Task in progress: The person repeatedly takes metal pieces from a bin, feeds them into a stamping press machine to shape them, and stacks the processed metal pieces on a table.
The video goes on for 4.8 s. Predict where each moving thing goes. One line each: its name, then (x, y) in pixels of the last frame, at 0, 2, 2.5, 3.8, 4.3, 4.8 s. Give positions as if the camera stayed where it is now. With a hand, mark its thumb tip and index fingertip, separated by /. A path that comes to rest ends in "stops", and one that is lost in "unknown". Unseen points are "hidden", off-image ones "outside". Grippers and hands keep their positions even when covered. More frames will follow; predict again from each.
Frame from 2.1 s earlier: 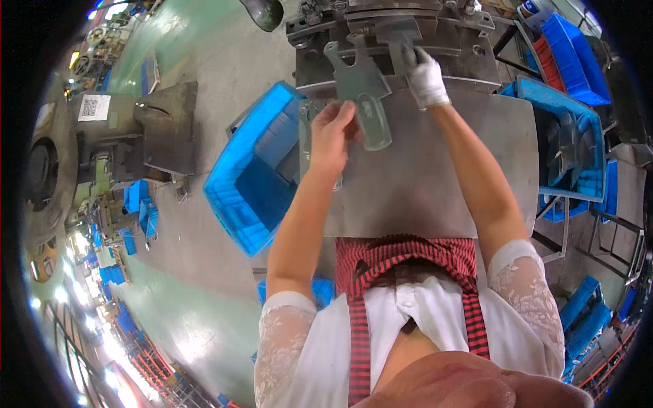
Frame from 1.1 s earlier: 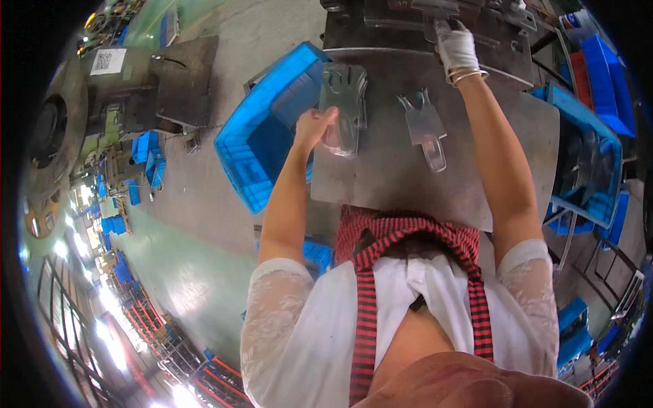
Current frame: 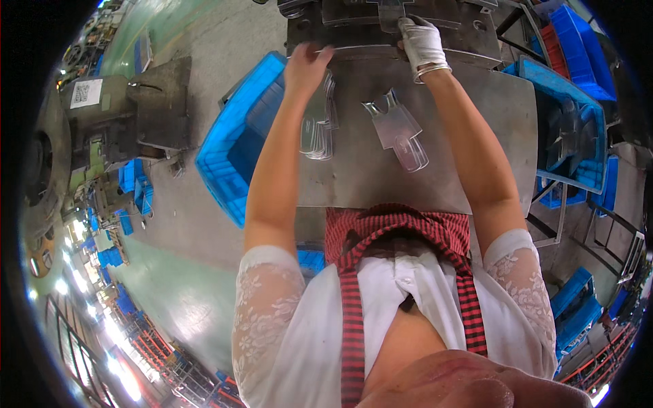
forked flat metal plate: (391, 10) (398, 132) hidden hidden hidden hidden
forked flat metal plate: (318, 110) (393, 17) (401, 130) (387, 111) (387, 111) hidden
forked flat metal plate: hidden (312, 104) (312, 104) (395, 10) (396, 11) (380, 115)
forked flat metal plate: hidden hidden hidden (312, 100) (292, 85) (395, 19)
left hand: (329, 50)/(313, 49) (369, 116)/(376, 125) (373, 101)/(371, 102) (309, 112)/(296, 123) (279, 90)/(287, 99) (377, 17)/(380, 25)
right hand: (398, 19)/(392, 22) (394, 15)/(389, 16) (416, 132)/(426, 125) (396, 14)/(394, 15) (394, 8)/(392, 10) (406, 146)/(406, 141)

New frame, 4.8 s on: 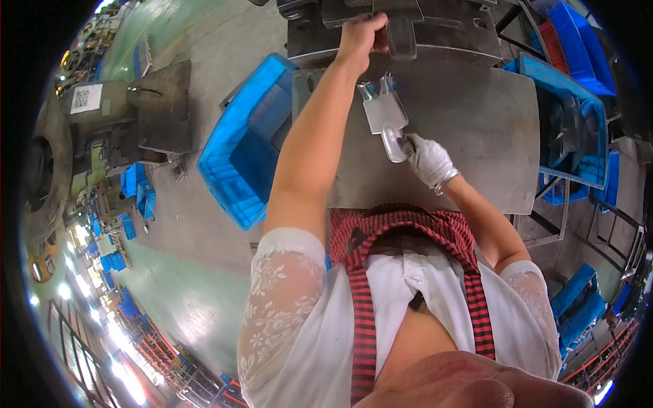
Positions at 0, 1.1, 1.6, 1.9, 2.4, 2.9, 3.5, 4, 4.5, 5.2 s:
forked flat metal plate: (400, 18) (420, 33) (388, 111) (391, 110) (391, 110) (391, 110) hidden hidden hidden hidden
forked flat metal plate: (304, 94) (304, 94) (315, 106) (319, 87) (397, 12) (398, 11) (389, 111) (389, 111) hidden hidden
forked flat metal plate: hidden hidden hidden hidden (317, 104) (311, 76) (400, 12) (394, 17) (396, 112) (391, 110)
forked flat metal plate: hidden hidden hidden hidden hidden hidden hidden (316, 106) (372, 38) (401, 13)
left hand: (382, 16)/(384, 24) (376, 104)/(367, 107) (312, 101)/(295, 105) (313, 83)/(307, 91) (314, 113)/(304, 122) (295, 84)/(302, 82) (385, 1)/(387, 14) (316, 122)/(296, 123) (356, 35)/(357, 44) (317, 119)/(298, 122)
right hand: (411, 145)/(411, 140) (431, 63)/(424, 59) (403, 130)/(418, 137) (394, 101)/(394, 97) (401, 10)/(399, 14) (402, 4)/(401, 7) (421, 78)/(425, 68) (398, 8)/(392, 12) (417, 126)/(418, 121) (407, 12)/(403, 12)

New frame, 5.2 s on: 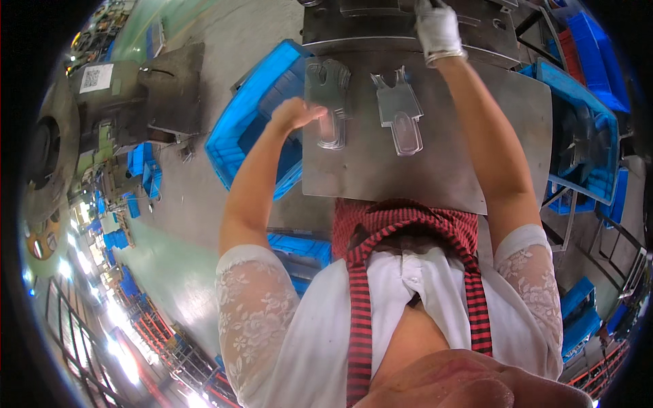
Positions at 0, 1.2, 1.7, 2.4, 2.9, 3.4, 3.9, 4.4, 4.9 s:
forked flat metal plate: (410, 8) (403, 102) hidden hidden hidden hidden hidden hidden hidden
forked flat metal plate: (326, 96) (415, 5) (395, 106) (397, 106) (397, 106) hidden hidden hidden hidden
forked flat metal plate: hidden (331, 91) (323, 97) outside outside (409, 102) (398, 105) (398, 105) hidden
forked flat metal plate: hidden hidden hidden (331, 94) (296, 85) (405, 20) outside (409, 9) (395, 104)
forked flat metal plate: hidden hidden hidden hidden (333, 101) (333, 101) (333, 101) (310, 84) outside
left hand: (322, 111)/(304, 113) (325, 109)/(314, 111) (322, 104)/(308, 115) (331, 103)/(316, 107) (284, 84)/(290, 84) (394, 23)/(392, 32) (371, 20)/(347, 21) (302, 96)/(304, 103) outside
right hand: (416, 7)/(412, 7) (412, 6)/(417, 7) (419, 125)/(425, 124) (421, 14)/(424, 15) (409, 1)/(406, 4) (424, 118)/(422, 110) (413, 3)/(416, 3) (414, 24)/(417, 19) (404, 9)/(402, 10)

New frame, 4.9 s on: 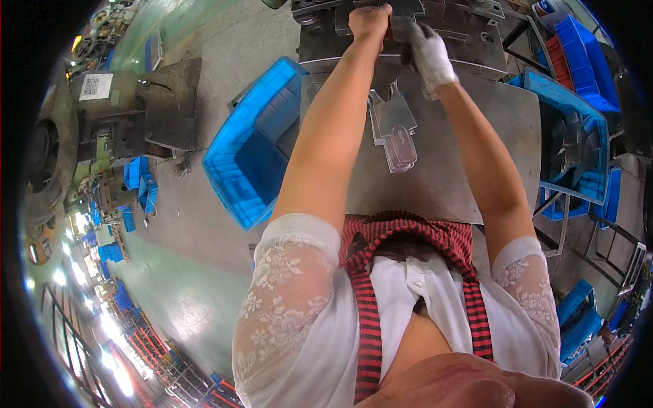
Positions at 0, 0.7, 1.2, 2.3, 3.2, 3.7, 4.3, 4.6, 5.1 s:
forked flat metal plate: (405, 12) (411, 28) (393, 121) (393, 121) (393, 121) (393, 121) (393, 121) (393, 121) hidden
forked flat metal plate: (330, 110) (317, 102) (407, 16) (416, 123) (416, 123) (424, 110) (419, 99) hidden hidden
forked flat metal plate: hidden (339, 115) hidden (409, 22) (432, 33) (452, 70) (426, 96) (430, 88) (381, 108)
left hand: (386, 4)/(384, 11) (303, 100)/(305, 111) (390, 8)/(386, 14) (400, 7)/(398, 15) (411, 74)/(405, 74) (429, 110)/(417, 96) (383, 97)/(356, 84) (374, 94)/(353, 82) (377, 101)/(356, 88)
right hand: (406, 25)/(404, 27) (419, 51)/(422, 47) (410, 24)/(407, 25) (424, 35)/(416, 36) (438, 29)/(434, 28) (462, 102)/(457, 97) (427, 96)/(435, 87) (436, 70)/(435, 64) (391, 106)/(400, 85)

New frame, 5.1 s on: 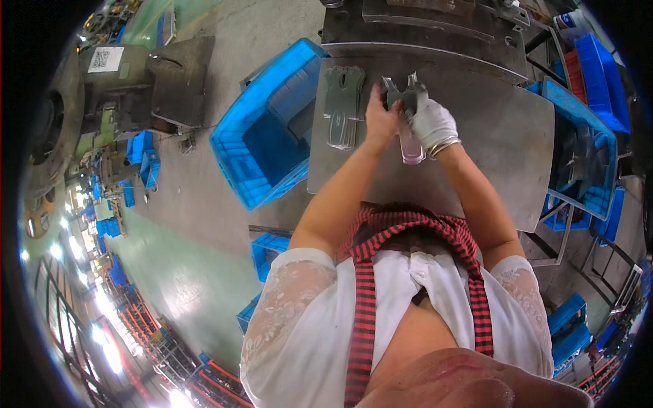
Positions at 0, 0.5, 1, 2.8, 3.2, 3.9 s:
forked flat metal plate: (344, 100) (346, 96) (324, 94) (411, 109) (411, 109) hidden
forked flat metal plate: hidden hidden (350, 99) (434, 20) (431, 18) (411, 107)
forked flat metal plate: hidden hidden hidden hidden (342, 99) (431, 20)
left hand: (401, 100)/(381, 83) (341, 100)/(318, 92) (324, 92)/(312, 93) (423, 1)/(418, 10) (349, 117)/(330, 115) (415, 1)/(407, 7)
right hand: (415, 107)/(427, 88) (423, 101)/(429, 98) (404, 99)/(404, 96) (441, 35)/(439, 33) (442, 7)/(431, 6) (439, 31)/(437, 20)

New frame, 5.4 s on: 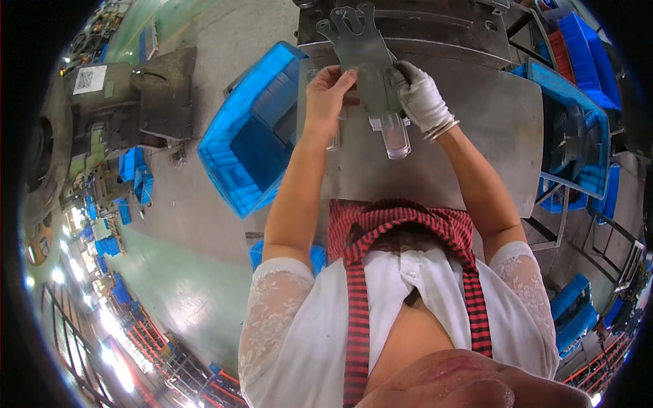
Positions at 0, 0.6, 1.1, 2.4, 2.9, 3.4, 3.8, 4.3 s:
forked flat metal plate: (369, 57) (421, 13) (409, 14) (386, 102) hidden hidden hidden hidden
forked flat metal plate: (355, 57) (303, 73) (311, 85) (404, 13) (403, 78) (387, 100) (387, 100) hidden
forked flat metal plate: hidden (333, 103) (333, 103) (327, 100) (358, 48) (400, 11) (406, 11) (393, 98)
forked flat metal plate: hidden hidden hidden hidden hidden hidden (328, 100) (340, 65)
left hand: (357, 74)/(352, 69) (297, 83)/(293, 76) (294, 97)/(305, 97) (334, 120)/(311, 112) (342, 49)/(342, 54) (378, 2)/(362, 2) (333, 117)/(309, 113) (331, 82)/(332, 88)
right hand: (386, 72)/(389, 66) (419, 23)/(419, 19) (405, 0)/outside (407, 3)/outside (415, 96)/(415, 91) (404, 5)/(399, 8) (413, 1)/(406, 4) (409, 116)/(410, 109)

